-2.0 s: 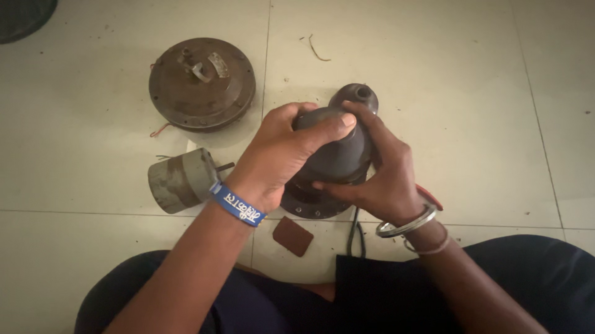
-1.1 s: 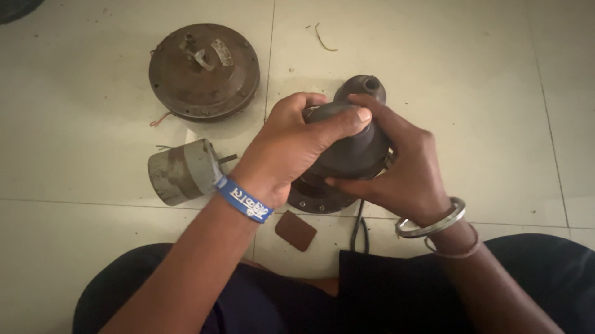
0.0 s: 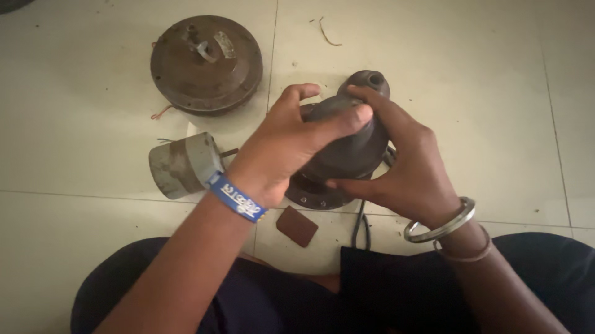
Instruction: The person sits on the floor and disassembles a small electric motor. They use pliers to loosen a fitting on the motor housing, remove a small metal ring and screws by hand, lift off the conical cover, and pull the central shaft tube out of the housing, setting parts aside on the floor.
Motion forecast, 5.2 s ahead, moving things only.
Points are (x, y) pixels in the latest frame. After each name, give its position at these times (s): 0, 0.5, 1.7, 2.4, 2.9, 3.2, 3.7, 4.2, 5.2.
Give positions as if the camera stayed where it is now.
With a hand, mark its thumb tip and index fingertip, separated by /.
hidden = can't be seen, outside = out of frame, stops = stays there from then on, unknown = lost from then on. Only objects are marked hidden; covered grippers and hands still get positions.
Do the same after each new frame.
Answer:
grey conical cover: (347, 139) (340, 141) (342, 130) (433, 85) (401, 87) (347, 54) (321, 79) (314, 76) (314, 76)
dark round motor housing with shaft tube: (316, 189) (316, 189) (313, 181) (319, 160) (322, 160) (331, 163) (335, 163) (331, 157) (321, 157)
left hand: (355, 118)/(319, 96) (343, 124)/(314, 95) (322, 150)/(320, 143) (328, 156)/(328, 147) (336, 158)/(337, 149) (343, 162)/(344, 152) (318, 139)/(331, 123) (331, 158)/(340, 148) (335, 149)/(309, 144)
right hand: (333, 184)/(351, 89) (316, 185)/(344, 93) (319, 169)/(339, 93) (468, 81)/(439, 73) (386, 113)/(421, 70) (338, 85)/(369, 26) (326, 96)/(329, 38) (404, 181)/(415, 149) (394, 197)/(406, 171)

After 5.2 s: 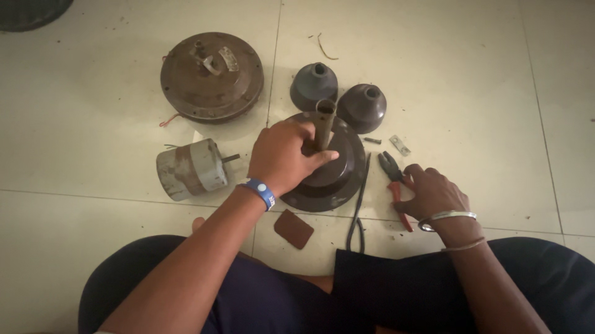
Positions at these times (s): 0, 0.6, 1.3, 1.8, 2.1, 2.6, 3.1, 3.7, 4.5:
red-handled pliers: (398, 183) (397, 183) (402, 175) (392, 172) (369, 188) (358, 193) (349, 190) (348, 187) (344, 188)
left hand: (336, 157)/(310, 151) (311, 148)/(319, 133) (316, 145)/(321, 136) (317, 149)/(325, 139) (305, 147)/(324, 137) (316, 143)/(330, 138) (314, 143)/(329, 139) (319, 142)/(334, 139) (321, 143)/(333, 142)
right hand: (395, 205)/(407, 179) (391, 211)/(406, 183) (401, 183)/(398, 190) (394, 186)/(380, 188) (390, 222)/(359, 207) (387, 237)/(347, 215) (370, 223)/(344, 216) (382, 219)/(335, 210) (344, 205)/(342, 214)

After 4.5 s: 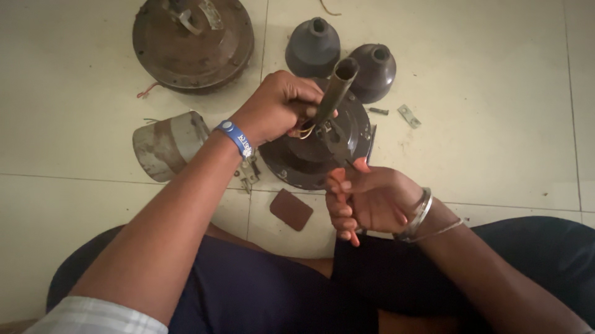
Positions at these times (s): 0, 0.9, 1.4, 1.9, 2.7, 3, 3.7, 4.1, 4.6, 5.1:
red-handled pliers: (346, 164) (353, 163) (365, 152) (379, 152) (411, 133) (410, 131) (424, 138) stops
left hand: (321, 117)/(334, 116) (337, 116)/(343, 113) (331, 122)/(337, 115) (335, 117)/(340, 110) (310, 121)/(336, 111) (307, 117)/(321, 110) (318, 118)/(327, 114) (315, 116)/(322, 113) (312, 118)/(317, 111) (316, 116)/(322, 111)
right hand: (345, 182)/(343, 191) (345, 183)/(347, 189) (363, 164)/(381, 151) (381, 165)/(391, 146) (404, 161)/(420, 128) (395, 144)/(400, 120) (339, 128)/(341, 115) (338, 127)/(340, 114) (334, 129)/(339, 116) (341, 125)/(343, 111)

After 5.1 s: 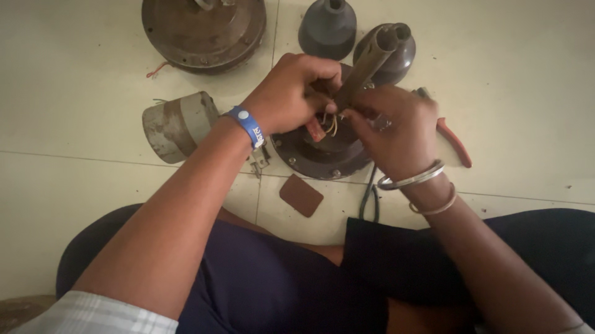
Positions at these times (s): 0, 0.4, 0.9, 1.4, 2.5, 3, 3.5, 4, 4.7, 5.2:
red-handled pliers: (442, 127) (442, 127) (442, 127) (424, 124) (371, 157) (371, 156) (371, 154) (386, 146) (438, 126) (434, 121)
left hand: (325, 105)/(331, 100) (329, 111)/(332, 97) (319, 97)/(326, 94) (314, 102)/(339, 100) (329, 105)/(338, 102) (327, 106)/(333, 103) (326, 101)/(330, 105) (319, 111)/(324, 110) (329, 98)/(349, 102) (323, 110)/(336, 111)
right hand: (350, 114)/(353, 100) (353, 112)/(354, 99) (341, 114)/(341, 99) (412, 156)/(435, 123) (395, 204)/(359, 183) (407, 191)/(358, 176) (373, 184)/(368, 179) (387, 167)/(396, 156) (439, 148)/(454, 123) (419, 151)/(450, 125)

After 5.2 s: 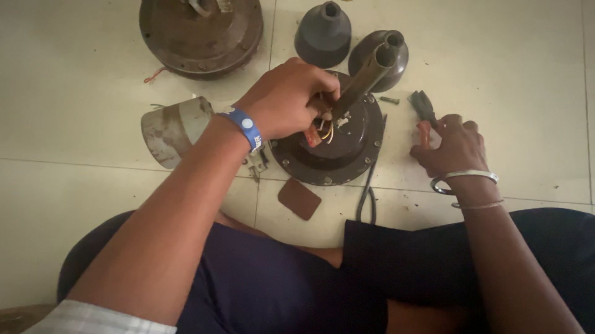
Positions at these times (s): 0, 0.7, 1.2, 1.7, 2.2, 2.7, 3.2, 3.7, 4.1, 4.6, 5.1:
left hand: (318, 112)/(331, 114) (322, 102)/(333, 99) (320, 110)/(324, 113) (321, 112)/(332, 108) (323, 117)/(329, 113) (324, 112)/(329, 110) (329, 119)/(330, 115) (329, 116)/(332, 107) (327, 115)/(332, 109) (325, 119)/(328, 107) (326, 117)/(333, 109)
right hand: (414, 153)/(444, 127) (348, 117)/(351, 112) (341, 125)/(352, 104) (344, 123)/(352, 105) (345, 124)/(354, 110) (349, 124)/(355, 111) (349, 126)/(360, 108) (346, 126)/(353, 108) (347, 126)/(350, 107) stops

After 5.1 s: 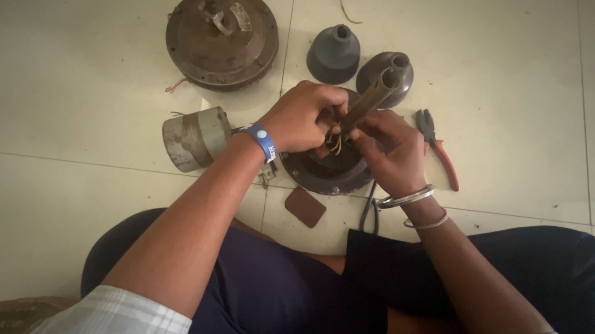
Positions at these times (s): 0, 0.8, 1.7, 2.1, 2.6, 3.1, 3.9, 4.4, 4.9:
left hand: (332, 128)/(339, 121) (335, 131)/(338, 122) (325, 144)/(333, 126) (325, 134)/(332, 126) (323, 146)/(333, 128) (326, 131)/(334, 125) (325, 136)/(332, 131) (323, 131)/(329, 130) (325, 131)/(326, 128)
right hand: (354, 137)/(354, 121) (353, 140)/(354, 122) (350, 147)/(356, 127) (351, 143)/(352, 127) (352, 145)/(354, 129) (352, 141)/(355, 127) (351, 141)/(352, 128) stops

